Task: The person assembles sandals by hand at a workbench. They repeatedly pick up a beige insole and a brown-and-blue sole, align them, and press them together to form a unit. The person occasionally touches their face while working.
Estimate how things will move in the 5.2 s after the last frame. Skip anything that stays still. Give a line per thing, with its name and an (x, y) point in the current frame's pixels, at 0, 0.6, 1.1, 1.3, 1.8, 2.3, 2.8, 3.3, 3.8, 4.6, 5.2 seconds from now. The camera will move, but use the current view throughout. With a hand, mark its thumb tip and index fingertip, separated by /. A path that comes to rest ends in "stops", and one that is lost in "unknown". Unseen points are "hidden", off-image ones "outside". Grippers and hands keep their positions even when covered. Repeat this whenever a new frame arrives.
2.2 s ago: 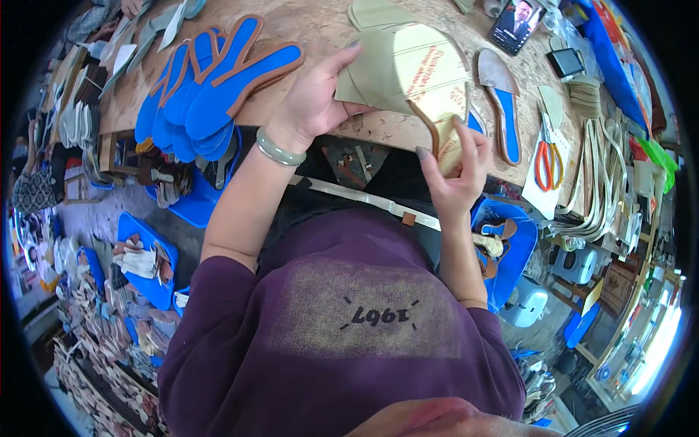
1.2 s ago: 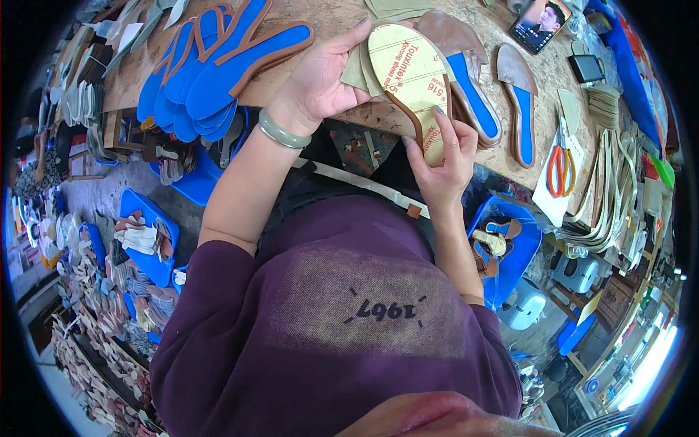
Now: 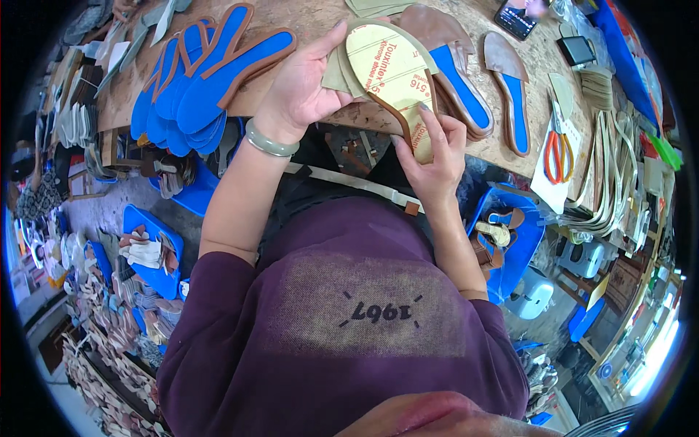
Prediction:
blue insole with brown trim and yellow printed back: (400, 87) (398, 86) (411, 78) (454, 97) (449, 65) (427, 66) stops
blue insole with brown trim and yellow printed back: (227, 79) (227, 79) (227, 79) (227, 79) (227, 79) (216, 87) (230, 1) (383, 50) (439, 65) (416, 67) (389, 80)
brown leather toe piece with beige back: (352, 63) (358, 48) (390, 45) (458, 40) (442, 30) stops
brown leather toe piece with beige back: (333, 71) (350, 64) (365, 59) (370, 59) (362, 143) (343, 330) (249, 92) (279, 44) outside outside outside
brown leather toe piece with beige back: hidden hidden hidden hidden (331, 72) (331, 72) (331, 72) (331, 72) (331, 72) (337, 66) (299, 63)
left hand: (338, 24)/(387, 28) (365, 46)/(383, 42) (346, 32)/(392, 36) (331, 35)/(373, 36) (394, 275)/(434, 272) (321, 374)/(341, 398) (201, 97)/(221, 72) (225, 51)/(251, 26) outside (349, 74)/(334, 63) (280, 48)/(316, 33)
right hand: (400, 138)/(422, 107) (402, 138)/(421, 107) (412, 138)/(428, 102) (456, 124)/(441, 97) (476, 85)/(480, 69) (266, 69)/(237, 49) (280, 19)/outside (417, 87)/(417, 60) (452, 97)/(451, 75) (432, 102)/(432, 78) (414, 116)/(414, 91)

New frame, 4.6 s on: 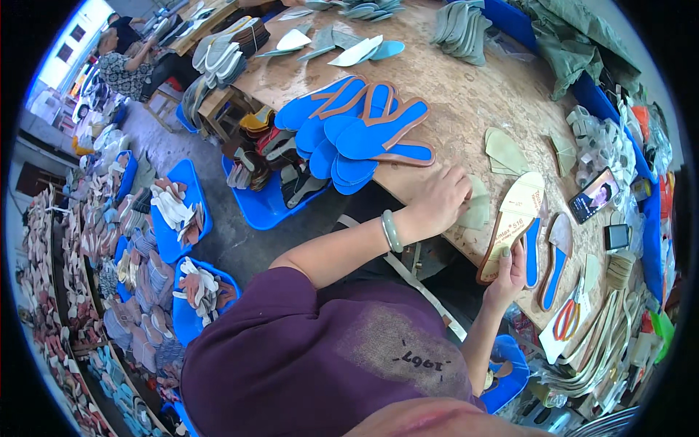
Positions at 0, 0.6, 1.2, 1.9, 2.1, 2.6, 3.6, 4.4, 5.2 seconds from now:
blue insole with brown trim and yellow printed back: (511, 224) (494, 226) (465, 228) (464, 230) (466, 229) (542, 236) (562, 260) stops
blue insole with brown trim and yellow printed back: (382, 133) (382, 133) (382, 133) (382, 133) (382, 133) (382, 133) (382, 133) hidden (508, 209)
brown leather toe piece with beige back: (474, 201) (460, 187) (458, 197) (460, 194) (467, 190) (555, 207) (569, 233) stops
left hand: (467, 205)/(463, 192) (443, 161)/(469, 167) (454, 169)/(483, 181) (455, 172)/(483, 184) (466, 189)/(482, 190) (458, 175)/(476, 170) (427, 200)/(437, 196) (435, 192)/(444, 185) (490, 135)/(493, 131)
right hand: (506, 251)/(513, 234) (493, 257)/(500, 239) (470, 258)/(477, 243) (470, 259)/(475, 244) (468, 261)/(475, 245) (534, 272)/(546, 260) (496, 216)/(503, 200) (533, 101)/(534, 82) (499, 244)/(516, 223)

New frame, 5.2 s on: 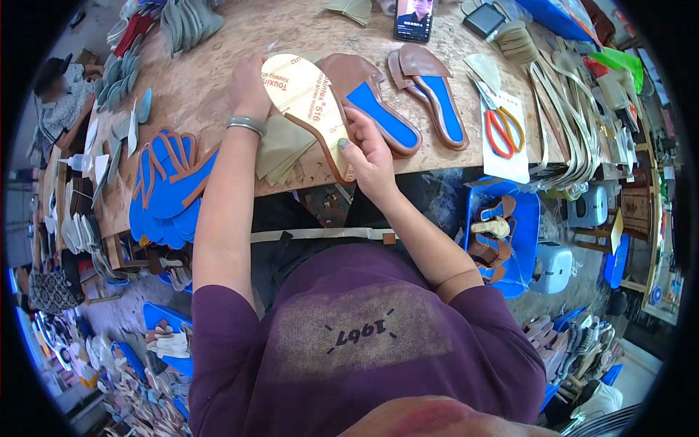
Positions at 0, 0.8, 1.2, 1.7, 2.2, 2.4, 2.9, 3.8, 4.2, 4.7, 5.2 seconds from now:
blue insole with brown trim and yellow printed back: (317, 111) (298, 101) (320, 102) (341, 113) (311, 108) (338, 80) (315, 148) (314, 149) (314, 150) (305, 159) (311, 149)
brown leather toe piece with beige back: hidden (295, 146) (309, 164) (284, 142) (280, 146) (282, 134) (264, 147) (261, 145) (261, 146) (262, 133) (279, 109)
left hand: (266, 68)/(266, 62) (262, 137)/(288, 117) (258, 141)/(313, 107) (244, 135)/(271, 109) (245, 142)/(276, 111) (239, 130)/(271, 104) (236, 125)/(267, 93) (230, 131)/(265, 96) (230, 133)/(259, 97) (238, 135)/(262, 101) (238, 139)/(251, 105)
right hand: (344, 144)/(344, 110) (310, 149)/(315, 106) (328, 135)/(339, 100) (360, 156)/(368, 114) (329, 131)/(331, 92) (352, 117)/(357, 79) (341, 185)/(347, 144) (340, 189)/(346, 150) (339, 189)/(345, 151) (334, 193)/(340, 153) (365, 190)/(330, 155)

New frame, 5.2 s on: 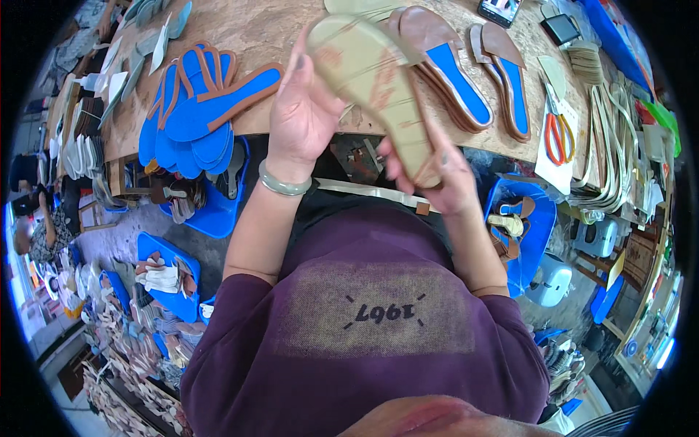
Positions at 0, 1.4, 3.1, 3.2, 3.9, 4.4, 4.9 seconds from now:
blue insole with brown trim and yellow printed back: (384, 93) (444, 64) stops
blue insole with brown trim and yellow printed back: (222, 106) (197, 96) (364, 96) (363, 96) (357, 99) (355, 96) (350, 98)
brown leather toe piece with beige back: (366, 38) (423, 30) stops
brown leather toe piece with beige back: hidden hidden (317, 75) (317, 75) (332, 63) stops
left hand: (305, 57)/(325, 27) (302, 131)/(308, 113) (296, 51)/(337, 28) (295, 51)/(339, 27) (287, 52)/(330, 24) stops
right hand: (444, 153)/(403, 105) (244, 92)/(225, 77) (403, 131)/(415, 101) (402, 131)/(414, 101) (395, 133)/(405, 104) stops

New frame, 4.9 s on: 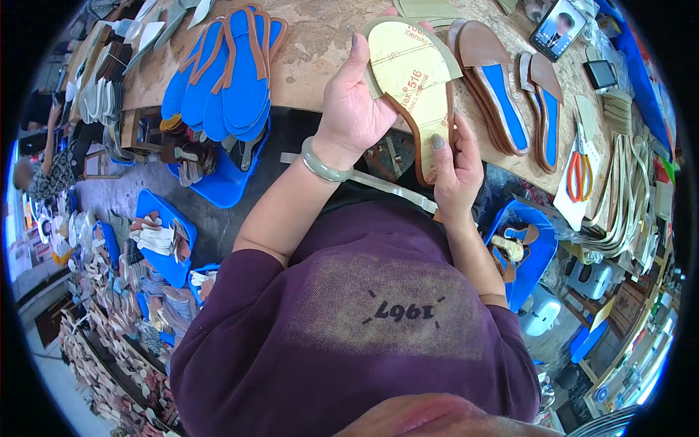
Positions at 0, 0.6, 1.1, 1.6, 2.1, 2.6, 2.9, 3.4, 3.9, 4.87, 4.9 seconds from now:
blue insole with brown trim and yellow printed back: (418, 94) (420, 95) (410, 101) (492, 78) (497, 84) stops
blue insole with brown trim and yellow printed back: (245, 70) (245, 70) (245, 70) (245, 70) (245, 70) (245, 75) (230, 1) (512, 42) (526, 64) (478, 30) (487, 35)
brown leather toe piece with beige back: (393, 55) (392, 55) (405, 50) (486, 45) stops
brown leather toe piece with beige back: hidden hidden hidden (427, 7) (427, 7) (427, 7) (427, 7) (427, 7) (421, 7) (398, 40) (403, 41)
left hand: (352, 32)/(398, 15) (350, 32)/(399, 16) (375, 48)/(399, 42) (455, 376)/(482, 362) (423, 374)/(457, 371) (357, 383)/(383, 398) (212, 411)/outside outside outside (362, 23)/(398, 18) (364, 22)/(401, 18)
right hand: (436, 138)/(452, 111) (437, 140)/(452, 113) (432, 146)/(421, 119) (482, 114)/(506, 85) (353, 62)/(350, 39) (247, 52)/(234, 52) (279, 9)/outside (527, 61)/(490, 37) (546, 85)/(513, 56) (489, 58)/(461, 26) (490, 70)/(472, 35)

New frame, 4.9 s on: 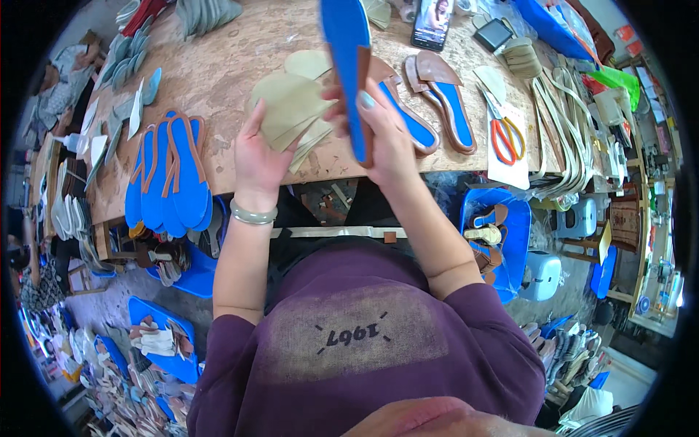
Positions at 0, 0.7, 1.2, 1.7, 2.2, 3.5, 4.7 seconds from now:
blue insole with brown trim and yellow printed back: (352, 68) (340, 119) (338, 121) (338, 122) (335, 123) (333, 123) (339, 124)
brown leather toe piece with beige back: (286, 107) (295, 99) (297, 101) (298, 103) (295, 113) (295, 116) (306, 114)
left hand: (257, 100)/(287, 83) (270, 96)/(309, 77) unknown
right hand: (360, 99)/(342, 73) (344, 164)/(360, 120) (341, 168)/(359, 122) (344, 168)/(361, 124) (343, 168)/(355, 124) (343, 166)/(355, 123) (358, 165)/(366, 125)

